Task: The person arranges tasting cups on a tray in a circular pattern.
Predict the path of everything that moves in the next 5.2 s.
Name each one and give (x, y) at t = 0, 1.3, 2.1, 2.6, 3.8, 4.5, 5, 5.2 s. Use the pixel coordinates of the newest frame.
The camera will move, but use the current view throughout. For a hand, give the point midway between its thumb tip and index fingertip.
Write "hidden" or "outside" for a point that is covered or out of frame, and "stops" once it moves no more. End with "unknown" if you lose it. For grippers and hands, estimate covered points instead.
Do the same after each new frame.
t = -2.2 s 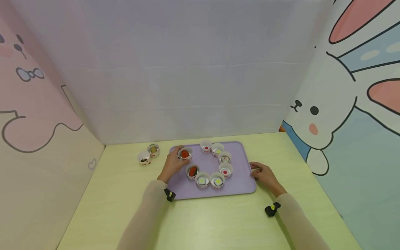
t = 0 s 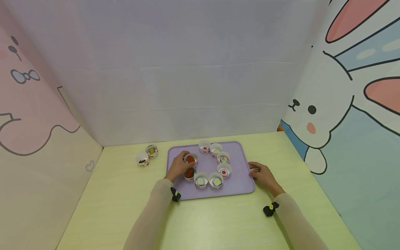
left hand: (192, 158) (186, 161) (186, 161) (179, 157) (151, 146) (139, 150) (141, 155) (142, 156)

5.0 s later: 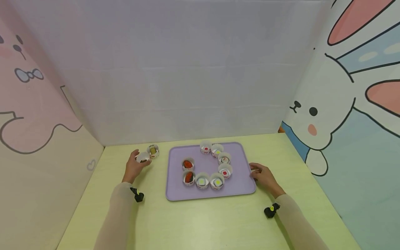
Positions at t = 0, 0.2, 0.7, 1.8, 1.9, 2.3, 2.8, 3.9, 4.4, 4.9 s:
small white cup with dark food: (144, 159) (144, 159) (144, 159) (145, 161) (144, 161) (143, 158) (150, 151) (178, 146) (190, 149) (194, 150)
left hand: (142, 155) (143, 156) (144, 159) (144, 161) (144, 161) (143, 158) (151, 150) (179, 145) (190, 148) (195, 149)

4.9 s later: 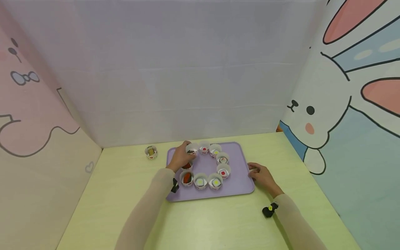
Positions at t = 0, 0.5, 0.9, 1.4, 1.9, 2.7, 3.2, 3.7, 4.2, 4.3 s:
small white cup with dark food: (192, 150) (193, 151) (193, 152) (193, 153) (191, 153) (186, 154) stops
left hand: (193, 149) (193, 151) (193, 152) (193, 153) (191, 152) (186, 152) (184, 153) (177, 147) (166, 141) (165, 140)

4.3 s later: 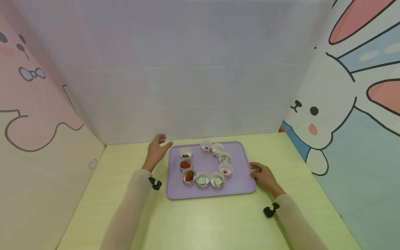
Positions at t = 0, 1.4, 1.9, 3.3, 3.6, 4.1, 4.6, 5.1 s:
small white cup with yellow-brown food: hidden (153, 150) (154, 150) (162, 139) (167, 137) (178, 134) (187, 137) (192, 139)
left hand: (167, 138) (152, 145) (152, 148) (163, 139) (168, 136) (179, 134) (187, 137) (192, 139)

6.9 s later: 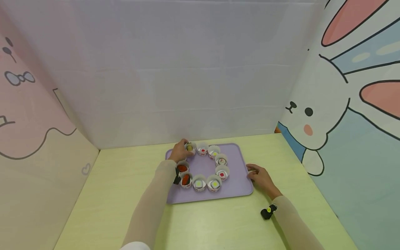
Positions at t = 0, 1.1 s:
left hand: (190, 149) (186, 141)

